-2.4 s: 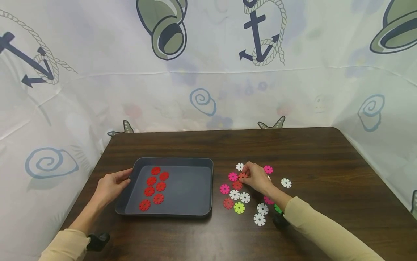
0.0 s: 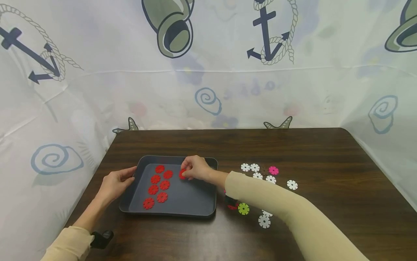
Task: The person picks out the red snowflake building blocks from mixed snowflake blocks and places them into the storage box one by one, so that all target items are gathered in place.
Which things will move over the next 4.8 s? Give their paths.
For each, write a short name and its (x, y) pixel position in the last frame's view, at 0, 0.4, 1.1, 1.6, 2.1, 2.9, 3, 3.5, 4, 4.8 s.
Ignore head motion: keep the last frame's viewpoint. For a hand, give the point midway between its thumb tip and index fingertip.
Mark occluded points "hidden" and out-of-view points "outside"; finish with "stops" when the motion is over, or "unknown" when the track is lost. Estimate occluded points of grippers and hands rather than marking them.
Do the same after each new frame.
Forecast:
right hand: (177, 173) (173, 173) (174, 173) (175, 172) (184, 170) (212, 166) (217, 166) (234, 174) (238, 182) (238, 185)

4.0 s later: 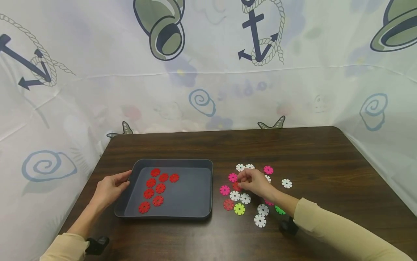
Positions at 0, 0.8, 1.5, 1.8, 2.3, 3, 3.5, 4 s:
red snowflake block: (237, 186) (237, 185) (237, 186) (236, 186) (235, 186) (233, 186) (233, 186) (231, 179)

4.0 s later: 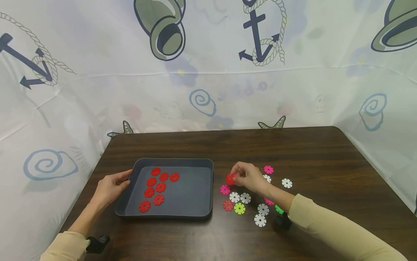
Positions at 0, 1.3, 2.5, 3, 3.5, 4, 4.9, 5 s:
red snowflake block: (231, 179) (177, 187) (173, 186) stops
right hand: (228, 178) (173, 185) (171, 183) (171, 181) (179, 178) (194, 174) (220, 188) (220, 191)

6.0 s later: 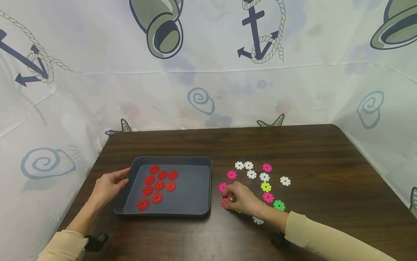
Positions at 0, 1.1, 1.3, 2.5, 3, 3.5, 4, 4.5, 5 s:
red snowflake block: (226, 204) (226, 203) (226, 203) (223, 188) (194, 191) (174, 197) (168, 196) (169, 196) hidden
right hand: (219, 202) (219, 203) (219, 203) (216, 189) (188, 191) (167, 197) (161, 197) (161, 197) unknown

